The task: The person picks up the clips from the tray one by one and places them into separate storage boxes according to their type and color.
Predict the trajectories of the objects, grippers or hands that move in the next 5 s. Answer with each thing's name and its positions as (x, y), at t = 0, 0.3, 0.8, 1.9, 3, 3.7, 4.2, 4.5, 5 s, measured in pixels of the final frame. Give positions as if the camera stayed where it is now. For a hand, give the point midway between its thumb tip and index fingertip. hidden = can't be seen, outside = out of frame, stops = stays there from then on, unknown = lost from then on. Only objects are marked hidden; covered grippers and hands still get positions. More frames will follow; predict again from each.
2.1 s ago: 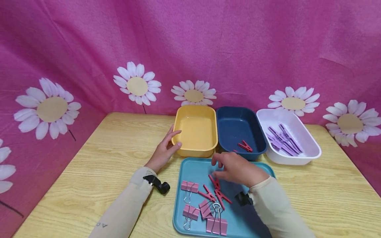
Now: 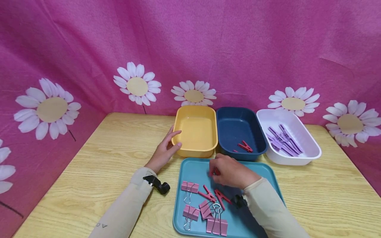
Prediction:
red clothespin: (215, 172) (218, 168) (224, 158) (236, 147) (241, 143) (240, 143) (237, 151) stops
right hand: (212, 175) (214, 170) (220, 160) (233, 149) (238, 143) stops

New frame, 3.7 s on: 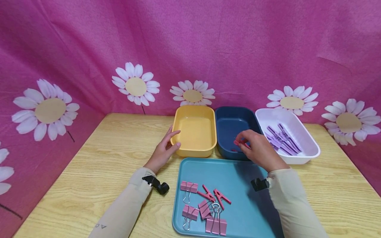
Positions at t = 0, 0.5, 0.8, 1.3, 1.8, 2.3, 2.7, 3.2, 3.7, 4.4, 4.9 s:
red clothespin: (239, 143) (236, 151) stops
right hand: (236, 144) (237, 143) (236, 143) (235, 143) (228, 146) (217, 156) (216, 168) (216, 180) (214, 188) (214, 193) (214, 195)

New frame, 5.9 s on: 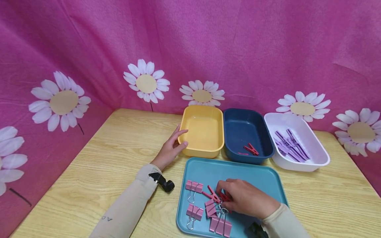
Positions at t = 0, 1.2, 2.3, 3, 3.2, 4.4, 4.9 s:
red clothespin: (226, 196) (228, 192) (234, 172) (237, 155) (238, 152) (249, 142) (249, 141)
right hand: (220, 197) (224, 191) (229, 173) (232, 156) (232, 153) (244, 141) (245, 140)

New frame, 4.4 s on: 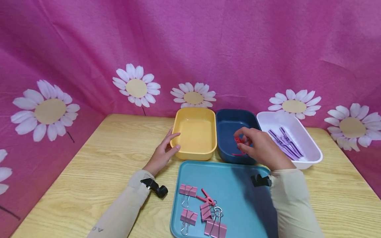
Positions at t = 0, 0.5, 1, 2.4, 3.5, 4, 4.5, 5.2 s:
red clothespin: (240, 142) (241, 142) (241, 142) (240, 143) (236, 148) stops
right hand: (236, 141) (236, 141) (237, 141) (237, 144) (236, 144) (236, 144) (234, 146) (223, 153)

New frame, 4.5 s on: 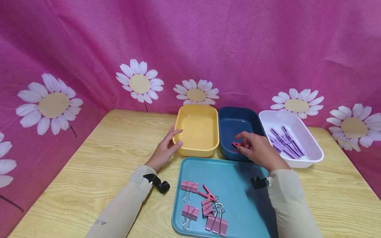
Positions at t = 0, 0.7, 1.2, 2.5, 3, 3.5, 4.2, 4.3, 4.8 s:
red clothespin: (208, 194) (208, 194) (208, 194) (208, 194) (206, 190) (205, 191) (205, 190) (205, 190) (209, 181)
right hand: (236, 143) (225, 151) (214, 162) (204, 181) (202, 189) (202, 191) (204, 189) (204, 189) (208, 182)

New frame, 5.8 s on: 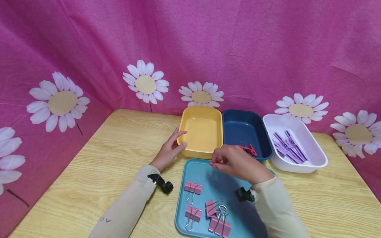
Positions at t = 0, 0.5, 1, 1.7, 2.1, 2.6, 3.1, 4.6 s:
red clothespin: (216, 163) (218, 157) (233, 151) (237, 146) (239, 144) (240, 146) (240, 146) (235, 152)
right hand: (213, 165) (215, 160) (230, 153) (235, 147) (237, 146) (239, 147) stops

